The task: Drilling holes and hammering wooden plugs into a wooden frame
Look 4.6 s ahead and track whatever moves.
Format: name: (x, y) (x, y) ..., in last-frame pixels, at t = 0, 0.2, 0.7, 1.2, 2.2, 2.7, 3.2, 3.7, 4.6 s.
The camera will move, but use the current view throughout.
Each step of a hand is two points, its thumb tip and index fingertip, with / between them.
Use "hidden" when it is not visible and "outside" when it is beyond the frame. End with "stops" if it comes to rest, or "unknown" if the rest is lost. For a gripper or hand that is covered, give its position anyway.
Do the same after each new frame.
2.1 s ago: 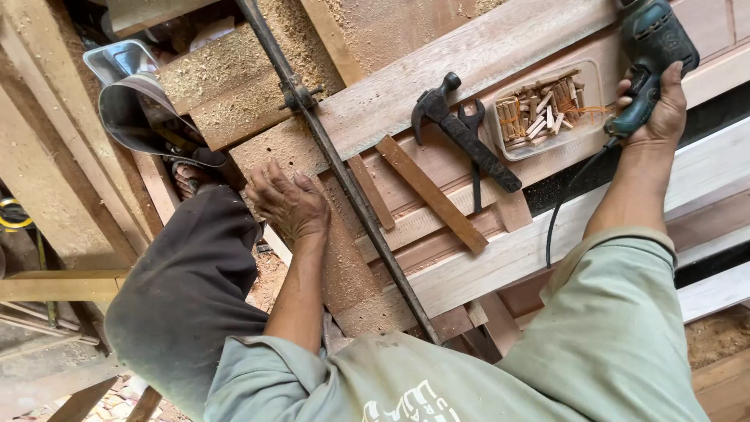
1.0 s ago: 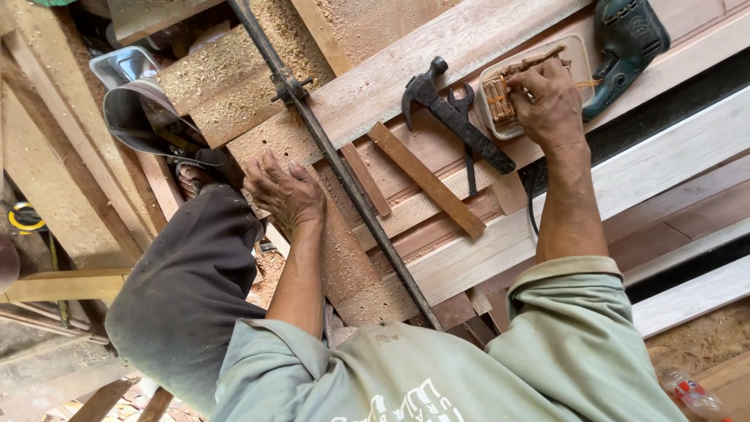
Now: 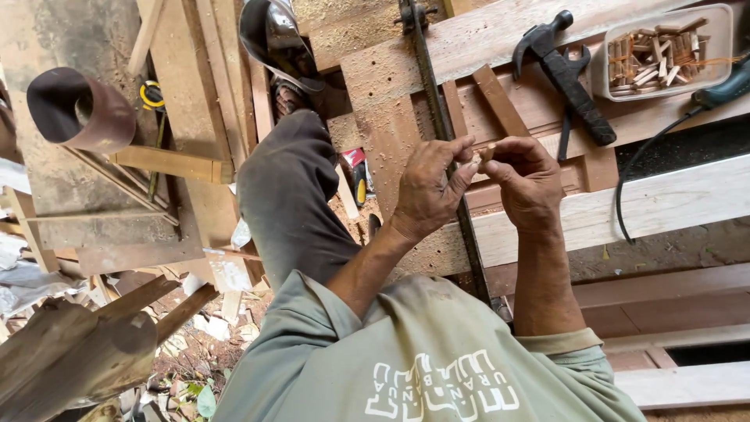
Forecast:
black claw hammer: (565, 79) (565, 79) (565, 79) (565, 79) (563, 76) (559, 71) (504, 156) (459, 194) (439, 195)
long brown wooden strip: (506, 114) (506, 114) (507, 128) (427, 189) (402, 186) stops
small wooden plug: (483, 155) (470, 163) (400, 174) (358, 184) (380, 174) (389, 170) (391, 177) (397, 194) (381, 187)
left hand: (478, 166)/(474, 139) (467, 175)/(466, 153) (399, 178)/(395, 168) (365, 192)/(353, 175) (387, 169)/(388, 171) (387, 174)/(383, 174) (389, 183)/(391, 175) (402, 197)/(397, 189) (377, 185)/(376, 176)
right hand: (486, 163)/(500, 143) (459, 174)/(471, 158) (505, 159)/(528, 135) (424, 201)/(439, 197) (537, 96)/(561, 84) (541, 75)/(563, 64) (478, 165)/(483, 162) (436, 207)/(443, 202) (419, 214)/(431, 205)

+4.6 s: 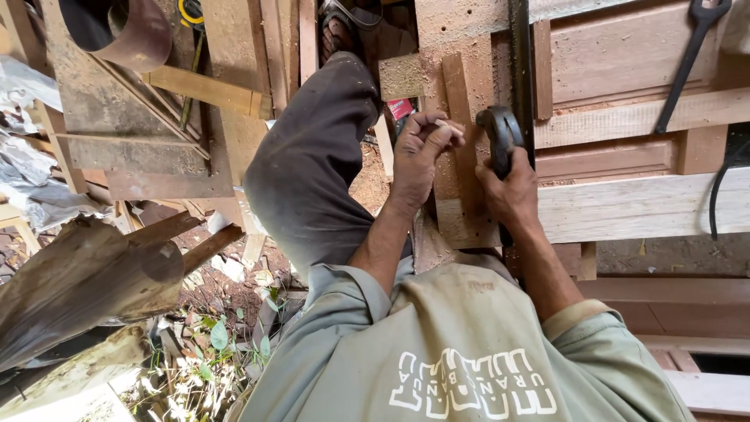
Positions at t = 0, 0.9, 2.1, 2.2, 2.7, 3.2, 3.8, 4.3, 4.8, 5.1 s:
black claw hammer: (503, 152) (515, 136) (517, 159) (518, 163) (517, 175) (511, 169) (496, 153) (505, 143) (497, 147) (503, 144)
small wooden plug: (451, 129) (479, 150) hidden hidden hidden (451, 128) (458, 132) stops
left hand: (448, 126)/(446, 116) (470, 159)/(471, 147) (448, 136)/(446, 116) (448, 132)/(451, 121) (455, 126)/(448, 116) (449, 125)/(444, 120) (454, 136)/(455, 129) (454, 133)/(455, 130) (456, 135)/(457, 132) (457, 138)/(458, 132)
right hand: (480, 169)/(495, 161) (481, 150)/(500, 140) (499, 185)/(511, 163) (492, 188)/(506, 164) (494, 194)/(505, 184) (496, 188)/(503, 181) (491, 170)/(500, 142) (497, 168)/(508, 135) (491, 168)/(491, 141) (500, 163)/(503, 145)

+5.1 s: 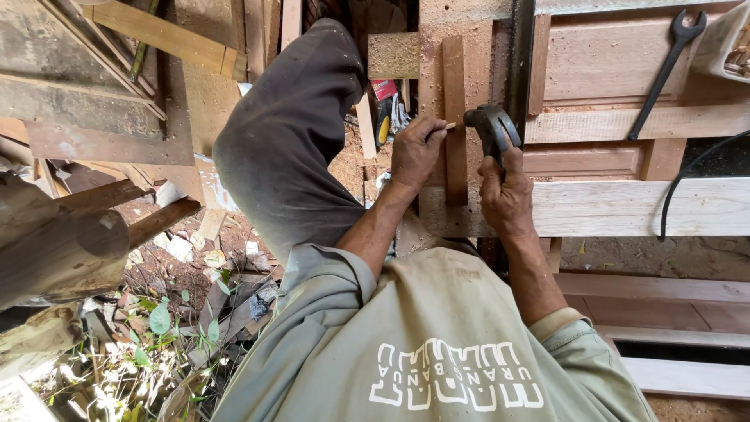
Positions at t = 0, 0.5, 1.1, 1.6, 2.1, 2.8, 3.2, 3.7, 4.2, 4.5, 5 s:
black claw hammer: (496, 141) (485, 140) (496, 153) (514, 140) (492, 142) (487, 120) (485, 121) (490, 117) (521, 62) outside outside
small wooden plug: (449, 125) (448, 128) (446, 57) outside outside outside outside outside outside stops
left hand: (447, 130)/(448, 124) (446, 132)/(449, 127) (429, 105)/(431, 97) outside outside outside outside outside outside stops
right hand: (491, 159)/(495, 142) (481, 158)/(486, 135) (477, 181)/(490, 164) (501, 176)/(509, 155) (484, 178)/(495, 175) (477, 160)/(490, 156) (474, 161)/(487, 155) (479, 156)/(489, 148) (513, 108)/(515, 93) (515, 57)/(540, 11) (510, 44)/outside

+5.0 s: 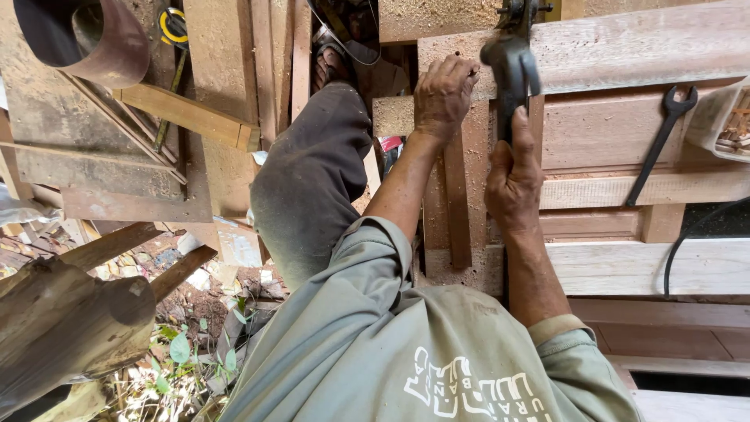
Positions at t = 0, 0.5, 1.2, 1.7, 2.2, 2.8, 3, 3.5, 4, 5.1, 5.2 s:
black claw hammer: (512, 94) (547, 105) (508, 82) (510, 80) (512, 83) (520, 102) (495, 90) (493, 91) (487, 101) (466, 222) (466, 222)
left hand: (472, 75)/(472, 65) (432, 65)/(402, 53) (438, 80)/(446, 77) (434, 81)/(434, 84) (430, 80)/(423, 86) (435, 80)/(427, 87) (432, 79)/(424, 87) (431, 79)/(425, 87) (432, 77)/(424, 84) (416, 45)/(411, 44) (415, 47)/(408, 49)
right hand: (504, 146)/(521, 112) (517, 162)/(542, 135) (492, 133)/(505, 97) (496, 135)/(515, 98) (495, 139)/(513, 106) (494, 157)/(514, 129) (484, 136)/(495, 104) (480, 136)/(495, 106) (471, 148)/(486, 118) outside outside

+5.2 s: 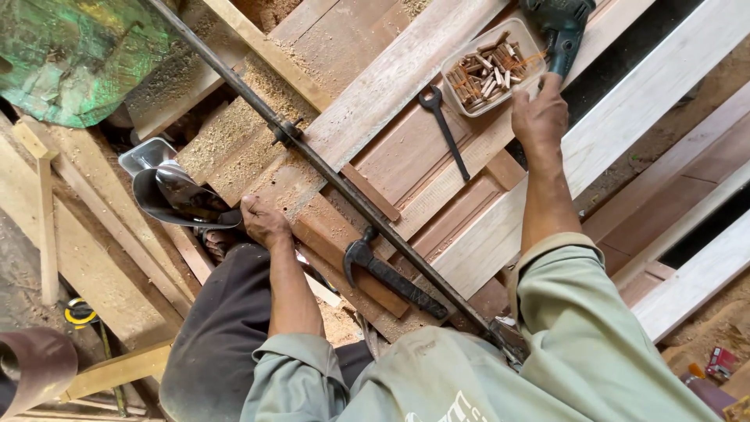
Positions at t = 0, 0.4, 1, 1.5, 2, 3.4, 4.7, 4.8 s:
clear plastic tub of wooden plugs: (493, 68) (481, 76) (407, 143) stops
right hand: (522, 89)/(541, 82) (518, 95)/(522, 74) (425, 126)/(425, 108) (404, 146)/(406, 141) (412, 159)/(406, 158) (416, 124)/(421, 116) (399, 159)/(398, 155) (404, 156)/(404, 152)

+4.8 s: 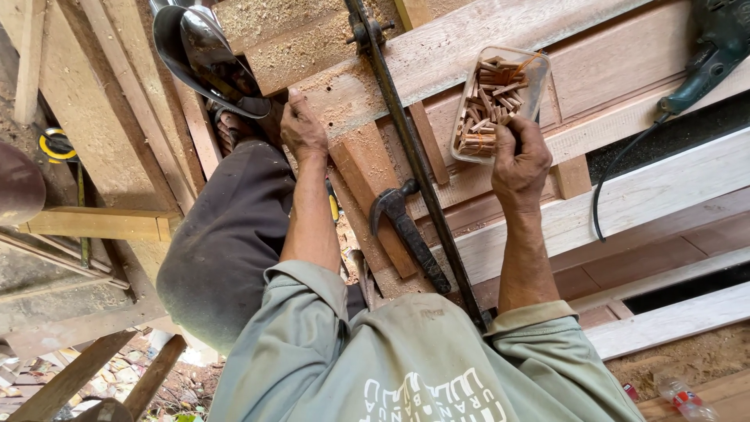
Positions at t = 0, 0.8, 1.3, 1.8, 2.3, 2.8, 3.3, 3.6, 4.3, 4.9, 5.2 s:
black claw hammer: (408, 232) (408, 232) (408, 232) (408, 232) (408, 232) (408, 232) (406, 219) (406, 217) (401, 216) (407, 212) (405, 209)
small wooden plug: hidden hidden hidden (500, 151) (448, 188) (404, 212) (373, 222) (353, 211) (362, 207) stops
left hand: (290, 91)/(307, 101) (304, 126)/(310, 138) (308, 144)/(293, 140) (350, 136)/(338, 128) (451, 208)/(453, 180) (408, 220)/(402, 213) (370, 228)/(371, 221) (354, 216)/(353, 213) (361, 213)/(359, 213) stops
right hand: (504, 124)/(504, 119) (491, 115)/(493, 110) (469, 107)/(470, 103) (514, 143)/(512, 130) (454, 190)/(455, 171) (410, 209)/(416, 198) (398, 259)/(411, 231) (405, 247)/(415, 224) (396, 255)/(398, 226) (404, 254)/(403, 232) (399, 248)/(396, 231)

